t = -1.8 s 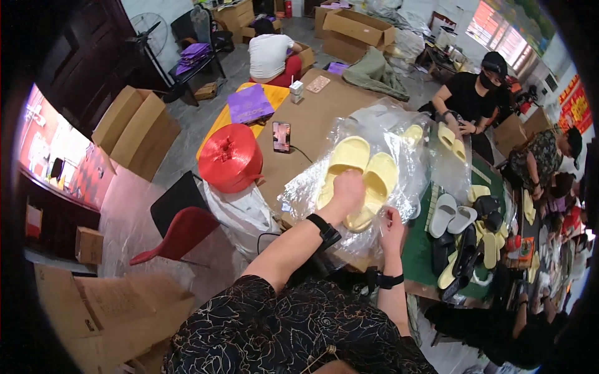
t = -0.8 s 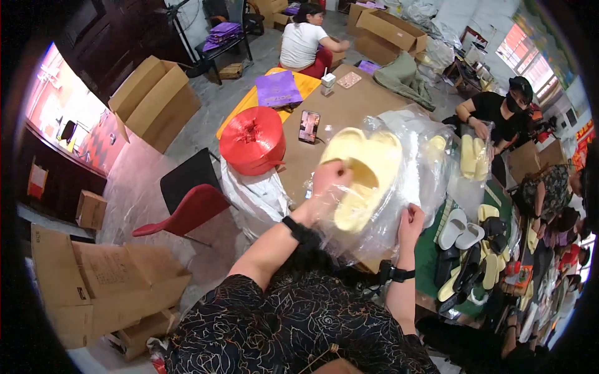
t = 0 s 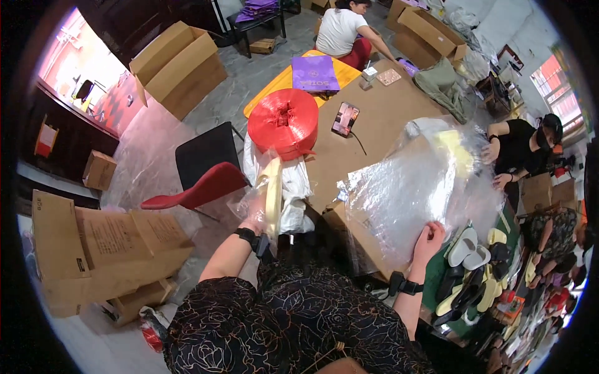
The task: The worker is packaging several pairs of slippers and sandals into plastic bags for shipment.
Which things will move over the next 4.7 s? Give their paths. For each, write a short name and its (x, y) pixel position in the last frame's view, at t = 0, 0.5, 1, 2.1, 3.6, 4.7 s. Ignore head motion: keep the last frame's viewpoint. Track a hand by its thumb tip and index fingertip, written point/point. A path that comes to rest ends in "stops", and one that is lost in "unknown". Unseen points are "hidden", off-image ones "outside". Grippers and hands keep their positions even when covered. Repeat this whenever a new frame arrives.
bagged pair of yellow slippers: (271, 194) (254, 204) (270, 207) (267, 211) (275, 191) (275, 191)
left hand: (269, 192)/(274, 193) (250, 199)/(255, 201) (263, 213)/(260, 222) (257, 227)/(257, 227) (265, 201)/(250, 178) (383, 226)/(396, 203)
right hand: (427, 226)/(429, 224) (428, 227)/(429, 224) (429, 231)/(431, 229) (434, 235)/(435, 231) (428, 231)/(430, 227) (434, 231)/(437, 235)

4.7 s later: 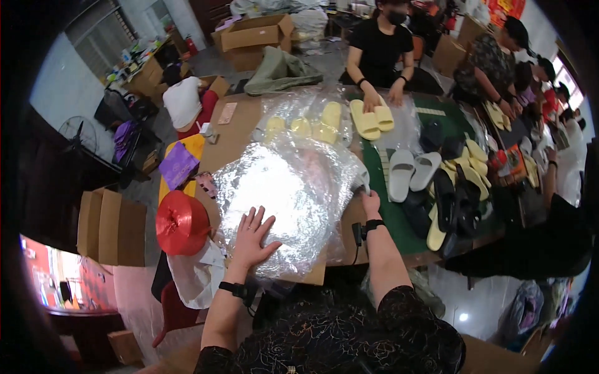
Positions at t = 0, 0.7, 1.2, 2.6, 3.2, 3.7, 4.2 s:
light gray slipper: (360, 178) (400, 144) (266, 229) (286, 227) (304, 211) (364, 247) (318, 272)
light gray slipper: (360, 178) (413, 138) (310, 213) (309, 200) (335, 197) (393, 234) (359, 255)
left hand: (281, 243)/(275, 217) (285, 239)/(279, 214) (255, 217)/(269, 212) (285, 232)/(280, 210) (288, 243)/(280, 213) (293, 256)/(294, 230) (288, 227)/(297, 224)
right hand: (363, 190)/(372, 189) (468, 140)/(469, 131) (308, 150)/(306, 138) (299, 218)/(306, 212) (318, 206)/(330, 208) (382, 247)/(386, 250) (339, 277)/(350, 275)

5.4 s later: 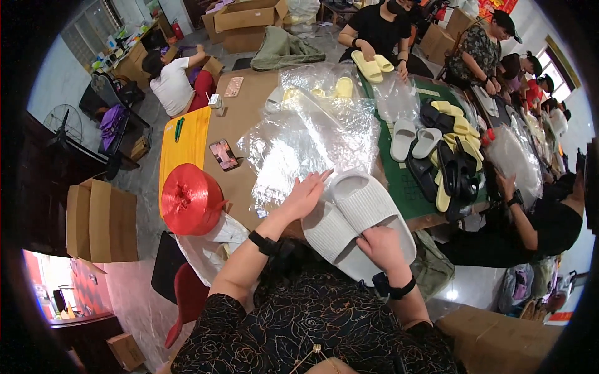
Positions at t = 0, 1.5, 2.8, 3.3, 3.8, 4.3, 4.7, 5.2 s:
light gray slipper: (339, 239) (299, 167) (220, 256) (209, 253) hidden hidden hidden hidden
light gray slipper: (373, 215) (337, 163) (227, 251) (217, 254) hidden hidden hidden hidden
clear plastic bag: (309, 154) (323, 172) (226, 258) (213, 258) hidden hidden hidden hidden
thick stack of clear plastic bags: hidden (527, 152) (527, 152) (527, 152) (527, 152) (444, 188) (435, 198) (439, 204)
left hand: (322, 184)/(330, 171) (301, 191)/(276, 185) (231, 294)/(232, 286) (230, 270)/(235, 282) (308, 190)/(303, 165) (331, 188)/(332, 164) unknown
right hand: (357, 241)/(365, 237) (377, 156)/(374, 165) (369, 149)/(373, 146) (365, 152)/(370, 154) (384, 184)/(388, 182) (434, 220)/(430, 219) (430, 219)/(426, 217) (429, 223)/(422, 219)

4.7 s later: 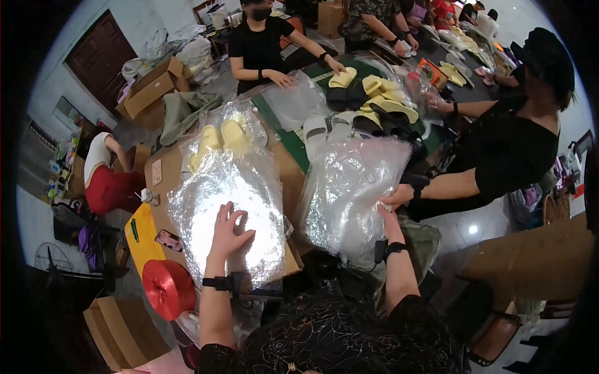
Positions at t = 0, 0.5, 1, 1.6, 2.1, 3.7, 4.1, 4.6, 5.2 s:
thick stack of clear plastic bags: (354, 194) (351, 206) (339, 205) (343, 209) (275, 268) (254, 302) (212, 241) (202, 245) (256, 253)
right hand: (380, 203)/(380, 200) (379, 210)/(372, 208) (350, 217)/(355, 211) (379, 157)/(385, 162) (238, 204)/(248, 207) (266, 258)/(267, 255) (210, 194)/(212, 192) (236, 208)/(241, 209) (325, 232)/(323, 229)

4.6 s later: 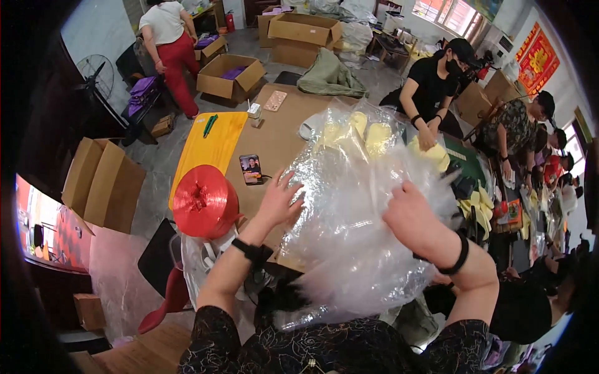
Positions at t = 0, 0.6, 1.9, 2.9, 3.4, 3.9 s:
thick stack of clear plastic bags: (370, 234) (415, 278) (417, 287) (418, 289) (432, 295) (401, 258)
left hand: (300, 198)/(302, 185) (372, 198)/(392, 181) (368, 168)/(365, 168) (376, 184)/(364, 157) (356, 174)/(348, 163) (344, 185)/(334, 171)
right hand: (395, 220)/(397, 223) (449, 284)/(449, 281) (447, 287)/(446, 288) (444, 291)/(444, 292) (465, 298)/(465, 298) (402, 248)/(404, 246)

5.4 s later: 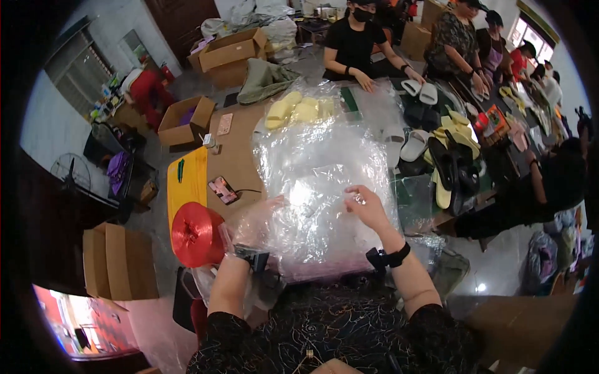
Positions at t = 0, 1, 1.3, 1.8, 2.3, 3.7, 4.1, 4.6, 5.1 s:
thick stack of clear plastic bags: (323, 206) (324, 205) (322, 201) (313, 188) (307, 201) (313, 201) stops
thin bunch of clear plastic bags: (412, 198) (412, 198) (412, 198) (431, 225) (409, 190) (371, 191) (369, 194) (369, 195) (421, 131)
left hand: (276, 216)/(281, 206) (277, 201)/(276, 197) (278, 195)/(287, 194) (257, 209)/(267, 205) (266, 202)/(254, 189) unknown
right hand: (346, 198)/(348, 186) (348, 140)/(345, 130) (452, 197)/(457, 192) (421, 246)/(422, 247) (494, 249)/(476, 215) (390, 199)/(408, 191) (380, 212)/(390, 208) (374, 214)/(378, 212) (447, 157)/(446, 152)

